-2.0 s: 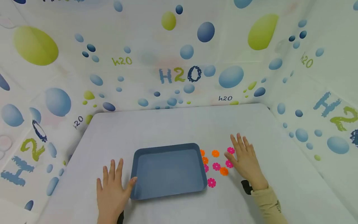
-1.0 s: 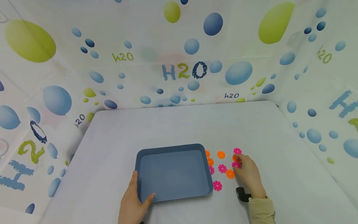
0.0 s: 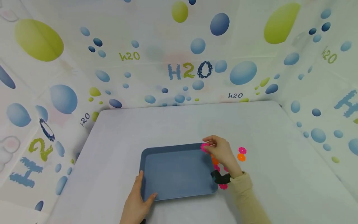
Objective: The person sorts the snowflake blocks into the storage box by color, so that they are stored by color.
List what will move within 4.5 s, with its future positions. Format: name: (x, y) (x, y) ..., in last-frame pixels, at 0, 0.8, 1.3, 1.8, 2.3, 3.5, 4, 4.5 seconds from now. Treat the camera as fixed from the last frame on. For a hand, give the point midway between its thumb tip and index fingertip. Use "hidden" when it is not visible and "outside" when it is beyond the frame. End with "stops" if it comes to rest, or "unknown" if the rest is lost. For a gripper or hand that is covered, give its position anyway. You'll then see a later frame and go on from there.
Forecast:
pink snowflake block: (205, 147) (153, 160) (149, 159) stops
pink snowflake block: (226, 168) (226, 168) (226, 168) (226, 168) (226, 168) (230, 162) (213, 146) (173, 150)
right hand: (199, 144) (147, 157) (144, 158) (168, 151) (222, 155) (225, 162) (211, 145) (171, 151)

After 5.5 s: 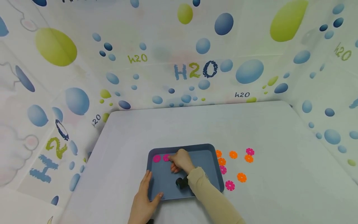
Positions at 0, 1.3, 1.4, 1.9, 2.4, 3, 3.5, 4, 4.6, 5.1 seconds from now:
pink snowflake block: (250, 151) (250, 151) (250, 151) (250, 151) (251, 151) (252, 150) (252, 150) (248, 149) (211, 139) (179, 152)
right hand: (164, 160) (228, 136) (231, 138) (242, 144) (246, 147) (247, 149) (248, 150) (246, 148) (208, 136) (177, 152)

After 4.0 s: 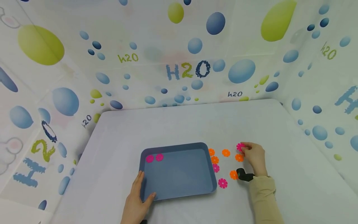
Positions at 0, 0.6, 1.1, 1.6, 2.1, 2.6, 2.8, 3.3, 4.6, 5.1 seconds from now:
pink snowflake block: (241, 147) (203, 138) (172, 152) (170, 155) stops
right hand: (238, 146) (201, 135) (170, 152) (167, 156) (170, 157) (171, 149) (177, 142) (207, 140) (209, 168) (212, 170)

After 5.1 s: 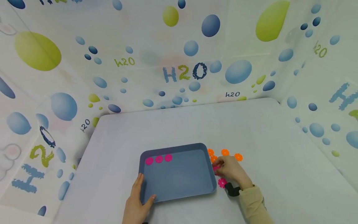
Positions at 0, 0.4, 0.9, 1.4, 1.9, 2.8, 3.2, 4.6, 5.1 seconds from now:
pink snowflake block: (216, 167) (217, 158) (209, 147) (187, 143) (178, 151) (179, 157) stops
right hand: (211, 170) (214, 156) (206, 145) (187, 143) (178, 150) (177, 156) (178, 153) (212, 173) (212, 181)

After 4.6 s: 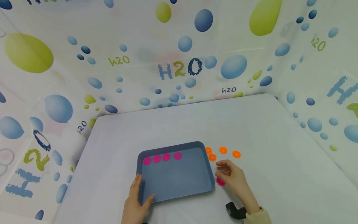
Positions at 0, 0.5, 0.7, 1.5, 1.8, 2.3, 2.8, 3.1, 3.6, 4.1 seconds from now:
pink snowflake block: (221, 181) (221, 180) (221, 179) (223, 178) (222, 169) (210, 147) (197, 146) (192, 147) (189, 150) (190, 152)
right hand: (212, 169) (212, 176) (213, 177) (216, 182) (215, 169) (207, 143) (193, 144) (189, 146) (186, 152) (186, 154)

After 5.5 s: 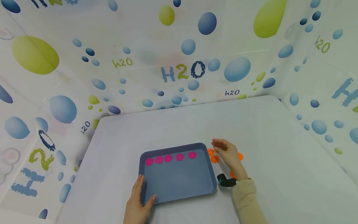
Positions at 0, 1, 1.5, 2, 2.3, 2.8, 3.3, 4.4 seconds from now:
orange snowflake block: (215, 159) (215, 159) (219, 161) (218, 156) (205, 150) (179, 152) (154, 161) (149, 172)
right hand: (209, 144) (210, 157) (215, 161) (215, 159) (202, 154) (177, 153) (153, 164) (150, 165)

